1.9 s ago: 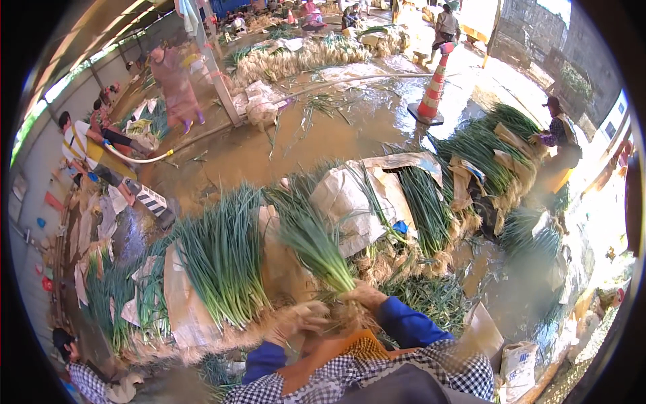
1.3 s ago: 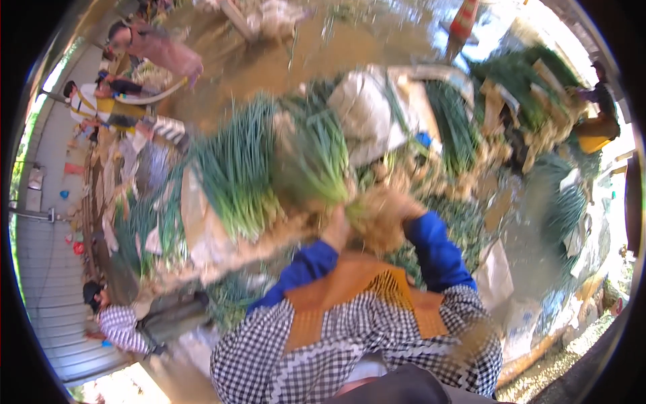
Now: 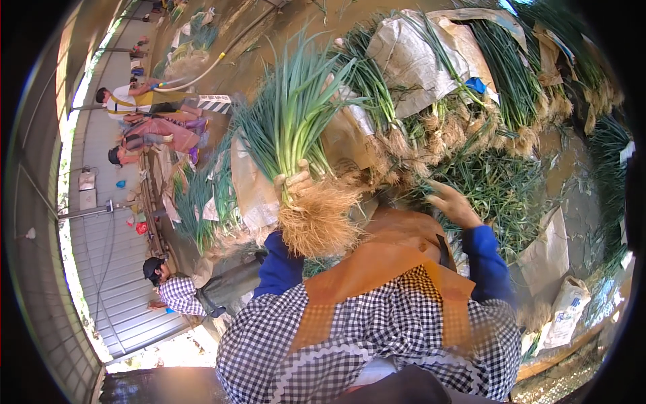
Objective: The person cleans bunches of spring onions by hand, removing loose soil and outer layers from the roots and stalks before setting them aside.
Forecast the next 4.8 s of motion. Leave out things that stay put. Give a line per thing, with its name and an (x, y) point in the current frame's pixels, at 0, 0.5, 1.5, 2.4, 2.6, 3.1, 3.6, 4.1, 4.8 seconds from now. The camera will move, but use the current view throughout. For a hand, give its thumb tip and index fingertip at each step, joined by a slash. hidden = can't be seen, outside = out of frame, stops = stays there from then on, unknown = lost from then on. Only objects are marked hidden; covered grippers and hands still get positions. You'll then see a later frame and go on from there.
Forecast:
thick bunch of spring onions: (295, 149) (288, 157) (196, 159) (283, 167) (278, 165) (276, 166) hidden hidden hidden
left hand: (284, 175)/(302, 165) (278, 185)/(301, 177) (207, 177)/(211, 171) (300, 194)/(292, 193) (292, 188)/(286, 188) (299, 184)/(280, 183) (299, 188)/(275, 185) (320, 175)/(320, 163) (377, 175)/(384, 171)
right hand: (430, 201)/(428, 184) (369, 138)/(370, 130) (486, 220)/(482, 219) (352, 176)/(357, 182) (367, 183)/(375, 181) (324, 162)/(330, 165) (374, 192)/(380, 191) (370, 211)/(371, 213) (392, 165)/(394, 170)

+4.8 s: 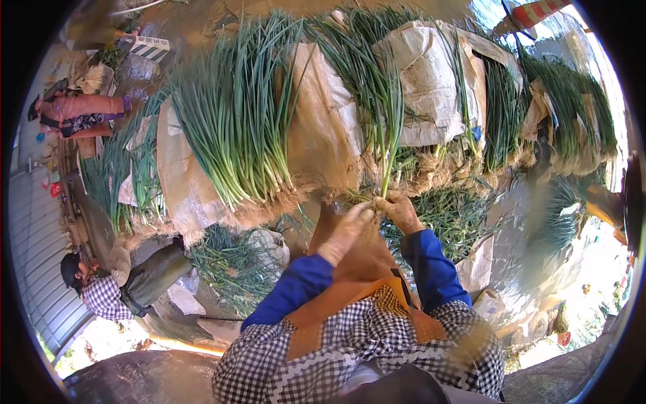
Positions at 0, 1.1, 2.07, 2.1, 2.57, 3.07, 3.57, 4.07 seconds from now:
small bunch of spring onions: (389, 151) (382, 170) (335, 155) (335, 154) (337, 153) (350, 167) (374, 167) (366, 174)
left hand: (364, 209)/(368, 203) (367, 221)/(373, 225) (344, 211)/(348, 209) (341, 209)/(346, 207) (331, 206)/(338, 200) (366, 220)/(363, 219) (392, 229)/(392, 220) (368, 223)/(373, 217)
right hand: (378, 199)/(378, 202) (411, 228)/(412, 219) (379, 182)/(374, 185) (379, 179)/(375, 182) (383, 137)/(392, 138) (386, 201)/(381, 204) (392, 190)/(400, 193) (417, 217)/(420, 211)

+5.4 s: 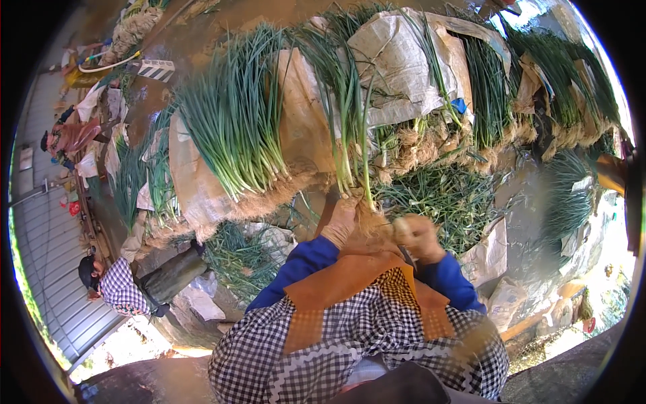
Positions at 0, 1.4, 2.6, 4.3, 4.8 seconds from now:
small bunch of spring onions: (350, 149) (333, 152) (221, 122) (323, 153) (321, 158)
left hand: (357, 194)/(362, 194) (338, 204)/(346, 201) (239, 177)/(240, 173) (338, 199)/(337, 193) (336, 207)/(341, 207)
right hand: (395, 224)/(403, 238) (402, 217)/(394, 209) (348, 121)/(357, 120) (371, 225)/(372, 226) (342, 157)/(336, 161)

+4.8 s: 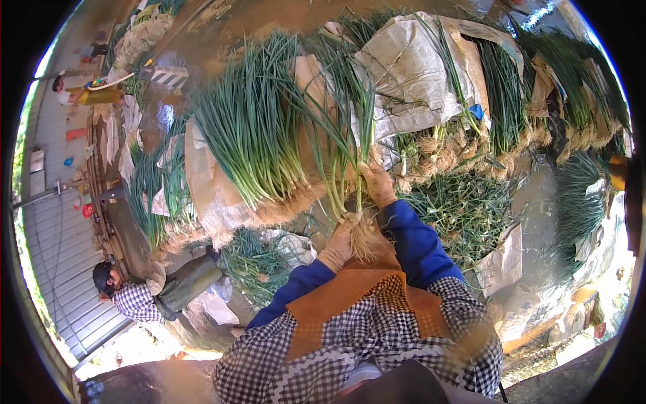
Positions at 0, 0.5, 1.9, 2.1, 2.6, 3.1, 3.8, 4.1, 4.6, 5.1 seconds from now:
small bunch of spring onions: (341, 167) (315, 157) (370, 162) (343, 169) (364, 166) (372, 170) (355, 165) (355, 164) (353, 164) (363, 174)
left hand: (357, 217)/(362, 216) (308, 203)/(320, 194) (371, 215)/(378, 211) (369, 222)/(375, 218) (376, 222)/(379, 219) (379, 220)/(382, 214) (364, 209)/(371, 208) (365, 212)/(371, 210) (371, 211)/(379, 209) (376, 222)/(384, 223)
right hand: (363, 166)/(356, 170) (453, 219)/(456, 218) (389, 180)/(385, 177) (368, 175)/(369, 170) (396, 166)/(381, 165) (395, 176)/(383, 173) (381, 215)/(382, 215) (416, 227)/(417, 219) (391, 214)/(389, 211) (417, 216)/(411, 222)

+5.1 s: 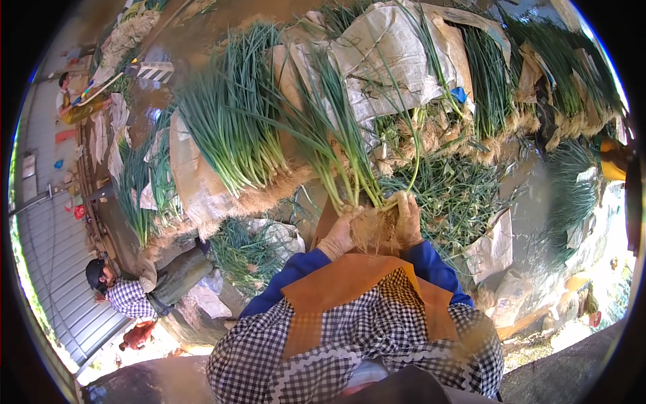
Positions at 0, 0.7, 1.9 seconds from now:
small bunch of spring onions: (341, 157) (311, 160) (341, 158)
left hand: (355, 205)/(364, 205) (318, 212)/(322, 210) (354, 211)/(362, 201)
right hand: (396, 197)/(389, 202) (461, 223)/(463, 222) (379, 191)/(381, 193)

